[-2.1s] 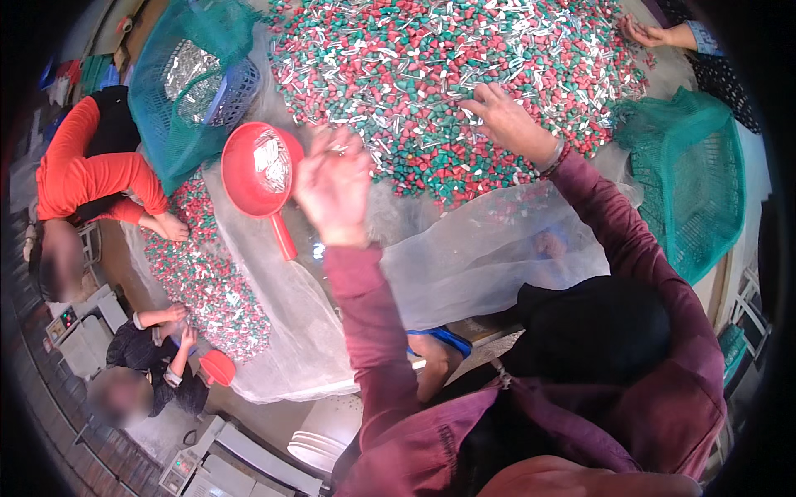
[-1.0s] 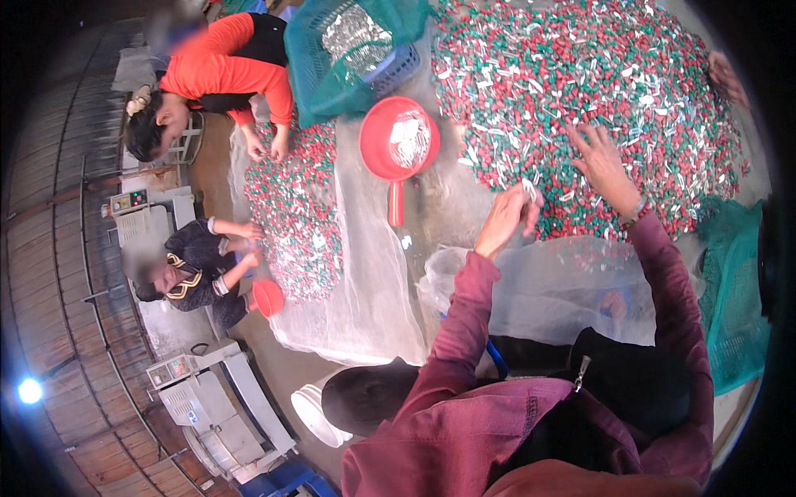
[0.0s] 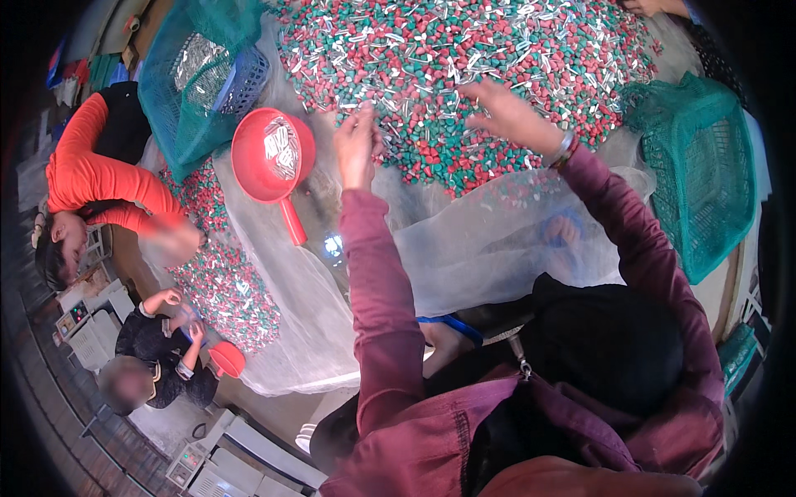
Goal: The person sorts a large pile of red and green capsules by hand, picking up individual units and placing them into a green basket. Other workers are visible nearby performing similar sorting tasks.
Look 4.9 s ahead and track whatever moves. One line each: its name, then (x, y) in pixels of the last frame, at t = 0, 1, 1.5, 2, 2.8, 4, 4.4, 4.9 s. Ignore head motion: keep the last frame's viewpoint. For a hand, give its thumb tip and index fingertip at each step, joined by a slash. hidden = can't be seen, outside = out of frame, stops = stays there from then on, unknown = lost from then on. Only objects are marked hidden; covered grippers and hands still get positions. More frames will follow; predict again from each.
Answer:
bunch of small silver metal pieces: (433, 143) (431, 152) (429, 153) (428, 154) (424, 150) hidden (432, 159) (412, 148)
bunch of small silver metal pieces: hidden hidden (515, 116) hidden hidden (697, 177) stops
bunch of small silver metal pieces: hidden hidden hidden hidden hidden (563, 116) (577, 112) (592, 108)
left hand: (368, 105)/(375, 118) (444, 154)/(437, 154) (480, 160)/(472, 155) (425, 134)/(440, 137) (425, 134)/(435, 135) (484, 137)/(467, 136) (432, 139)/(444, 144) (488, 144)/(474, 142)
right hand: (471, 109)/(469, 97) (487, 138)/(494, 125) (530, 87)/(495, 91) (518, 105)/(496, 85) (516, 118)/(517, 121) (566, 104)/(556, 117) (494, 129)/(498, 125) (587, 83)/(583, 98)

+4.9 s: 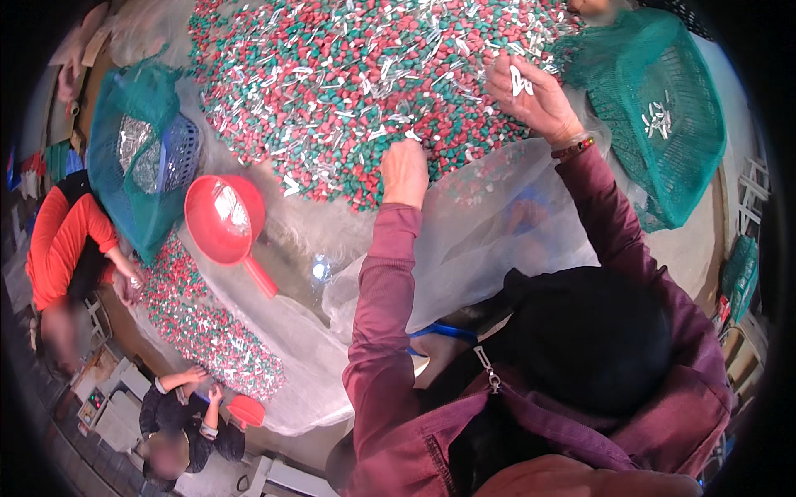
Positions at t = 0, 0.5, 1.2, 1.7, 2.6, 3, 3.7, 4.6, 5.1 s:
bunch of small silver metal pieces: (341, 185) (316, 182) (327, 201) (327, 196) (327, 184) (313, 171) (308, 188) (441, 131) hidden
bunch of small silver metal pieces: (520, 82) hidden hidden (462, 106) (445, 111) (438, 113) hidden hidden hidden
left hand: (425, 150)/(412, 151) (305, 157)/(328, 155) (322, 176)/(335, 173) (321, 164)/(313, 174) (316, 166)/(328, 166) (329, 157)/(329, 151) (300, 171)/(305, 161) (446, 136)/(446, 110) (306, 174)/(299, 173)
right hand: (508, 57)/(507, 74) (400, 129)/(398, 116) (420, 143)/(424, 139) (445, 97)/(444, 109) (400, 124)/(390, 112) (405, 103)/(411, 112) (416, 132)/(414, 129) (425, 98)/(398, 103) (684, 106)/(688, 91)

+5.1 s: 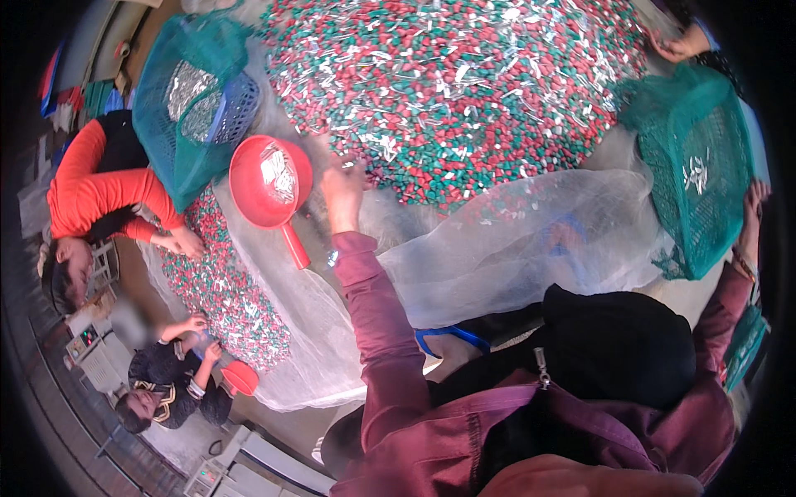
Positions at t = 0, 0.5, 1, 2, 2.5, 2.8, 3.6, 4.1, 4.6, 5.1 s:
bunch of small silver metal pieces: hidden hidden (399, 143) hidden hidden (382, 159) (378, 166) (376, 171) (369, 178) (368, 187)
bunch of small silver metal pieces: hidden hidden hidden hidden hidden hidden hidden (489, 134) (502, 127) (515, 120)
left hand: (363, 156)/(355, 154) (406, 139)/(393, 110) (406, 135)/(415, 135) (395, 145)/(390, 151) (395, 152)/(399, 168) (397, 148)/(399, 157) (418, 158)/(404, 165) (375, 148)/(386, 146) (366, 159)/(371, 157) (418, 144)/(411, 136)

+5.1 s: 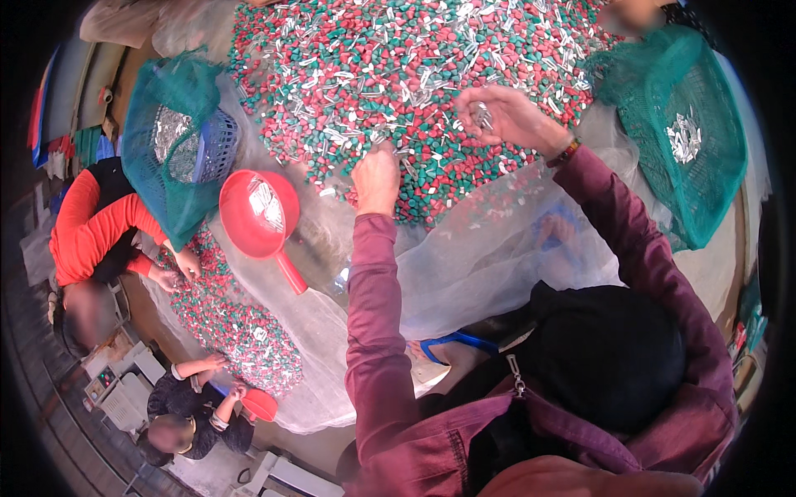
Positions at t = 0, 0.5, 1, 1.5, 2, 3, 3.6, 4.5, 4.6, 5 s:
bunch of small silver metal pieces: (346, 207) (346, 216) (381, 163) hidden hidden hidden (362, 174) (356, 186) (355, 187) (352, 194)
left hand: (396, 156)/(388, 150) (329, 208)/(336, 183) (400, 159)/(391, 159) (361, 179)/(369, 176) (455, 168)/(444, 168) (387, 161)/(375, 161) (381, 160)/(379, 165) (380, 160)/(369, 166) (390, 158)/(375, 164) (335, 173)/(357, 170)
right hand: (474, 96)/(464, 113) (443, 157)/(444, 153) (471, 104)/(465, 121) (467, 117)/(466, 112) (698, 77)/(694, 100) (462, 128)/(453, 119) (446, 108)/(453, 104) (476, 122)/(469, 110) (472, 117)/(468, 109) (487, 86)/(482, 97)

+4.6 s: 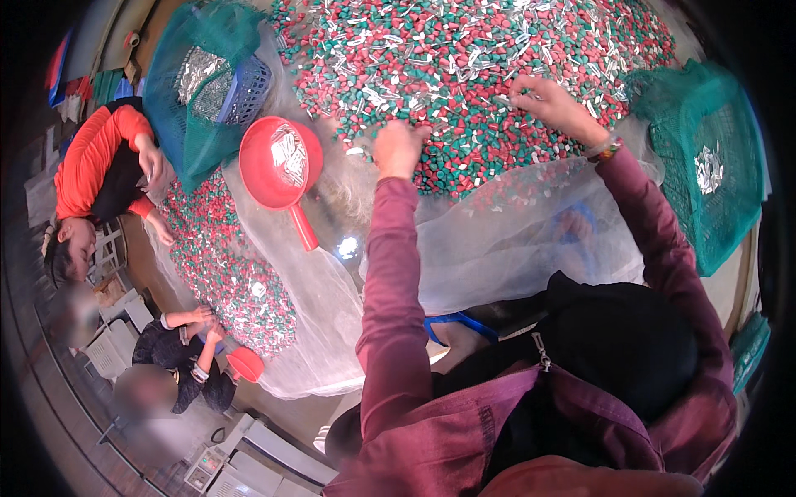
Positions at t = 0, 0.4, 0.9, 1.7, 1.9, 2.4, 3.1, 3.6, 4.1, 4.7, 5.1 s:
bunch of small silver metal pieces: (389, 147) (386, 152) (545, 132) (730, 158) (740, 184) hidden hidden hidden hidden hidden hidden
left hand: (424, 128)/(407, 132) (372, 129)/(395, 130) (427, 126)/(419, 122) (423, 102)/(423, 85) (476, 143)/(476, 123) (482, 193)/(492, 178) (502, 213)/(498, 213) (488, 200)/(485, 193) (400, 128)/(396, 125) (434, 145)/(422, 149) (436, 112)/(421, 123)
right hand: (514, 101)/(511, 94) (536, 75)/(529, 84) (555, 90)/(512, 91) (724, 137)/(717, 124) (746, 168)/(741, 159) (500, 101)/(491, 88) (555, 188)/(548, 179) (527, 190)/(525, 179) (524, 156)/(524, 141) (435, 103)/(424, 89) (482, 137)/(485, 137)

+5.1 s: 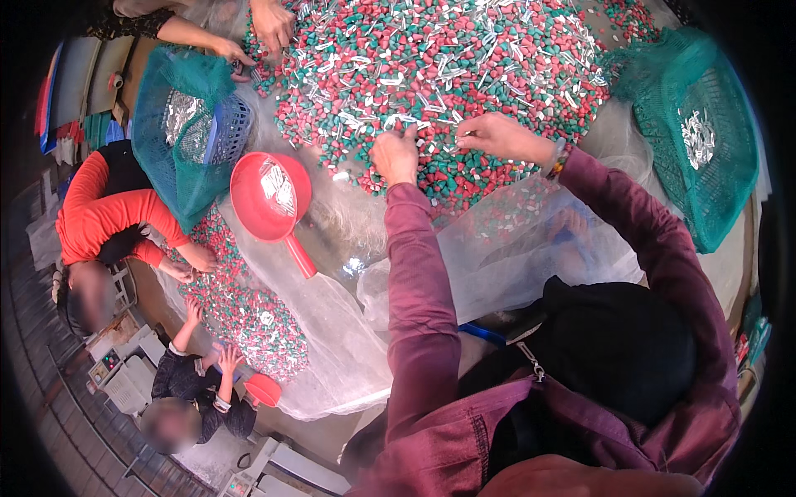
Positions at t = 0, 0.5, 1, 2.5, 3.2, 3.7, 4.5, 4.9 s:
bunch of small silver metal pieces: hidden hidden (419, 151) hidden (375, 174) hidden hidden (403, 151)
left hand: (415, 127)/(402, 139) (448, 160)/(443, 145) (413, 130)/(425, 131) (393, 151)/(398, 146) (364, 161)/(380, 150) (417, 177)/(406, 165) (427, 114)/(432, 124) (420, 150)/(415, 147)
right hand: (462, 146)/(466, 145) (478, 124)/(481, 139) (498, 80)/(503, 98) (456, 139)/(456, 131) (469, 117)/(476, 122) (470, 140)/(464, 135) (493, 80)/(512, 109) (479, 155)/(468, 141)

